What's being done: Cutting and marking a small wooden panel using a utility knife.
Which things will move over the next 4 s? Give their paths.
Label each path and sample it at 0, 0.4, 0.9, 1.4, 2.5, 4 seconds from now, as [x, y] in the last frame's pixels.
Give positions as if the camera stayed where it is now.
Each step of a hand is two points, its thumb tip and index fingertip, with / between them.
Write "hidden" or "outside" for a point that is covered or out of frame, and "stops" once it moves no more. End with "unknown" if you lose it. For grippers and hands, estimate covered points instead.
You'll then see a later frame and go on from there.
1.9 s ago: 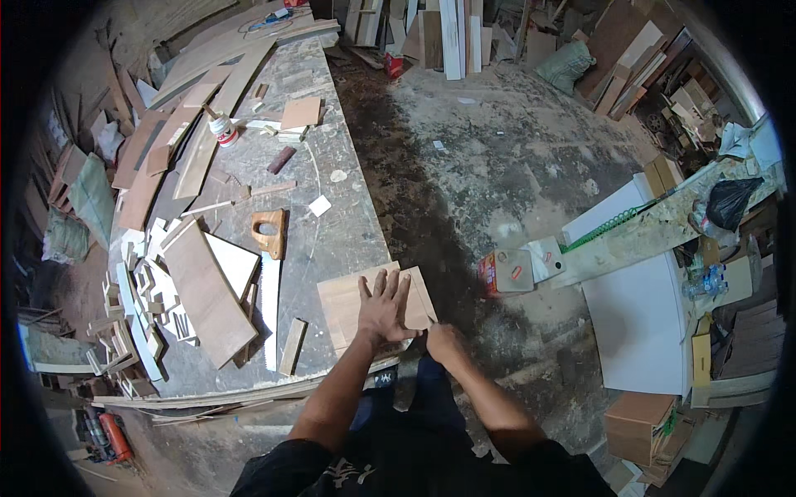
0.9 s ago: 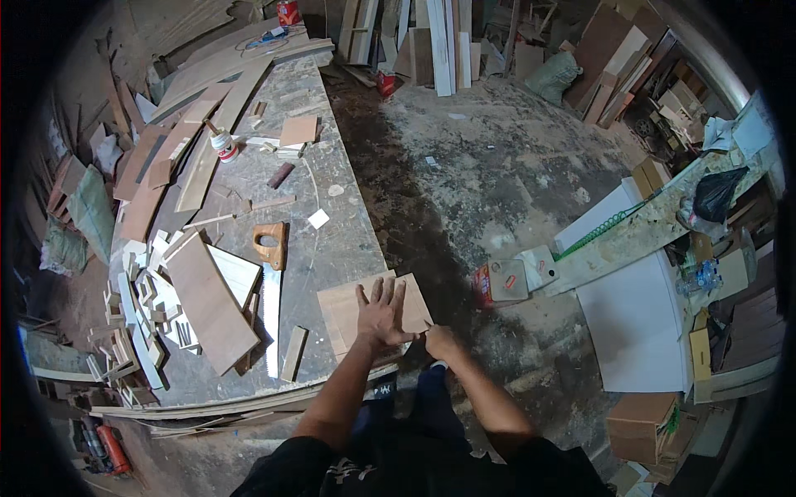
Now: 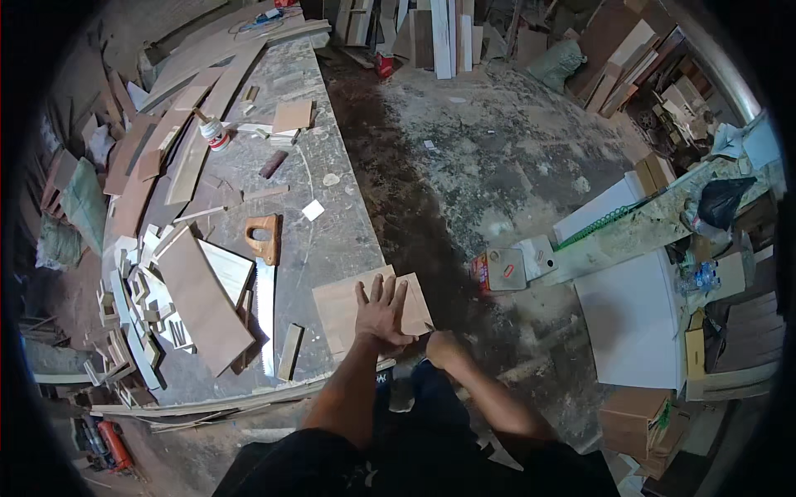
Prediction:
left hand: [413, 339]/[400, 282] [417, 339]/[401, 285] [418, 339]/[400, 284] [412, 341]/[400, 285] [417, 337]/[407, 280] [405, 302]/[404, 271]
right hand: [432, 343]/[434, 345] [428, 344]/[430, 346] [432, 348]/[433, 347] [433, 344]/[435, 343] [429, 338]/[435, 340] [403, 327]/[405, 327]

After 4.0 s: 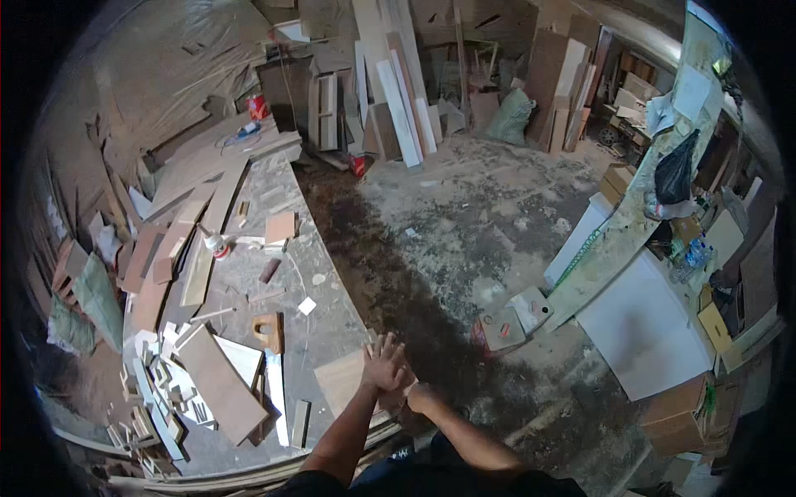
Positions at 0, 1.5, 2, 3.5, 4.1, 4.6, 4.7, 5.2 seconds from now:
left hand: [405, 370]/[401, 344] [424, 372]/[422, 367] stops
right hand: [409, 394]/[413, 394] [423, 400]/[425, 402] [430, 411]/[433, 411] [429, 405]/[432, 410] stops

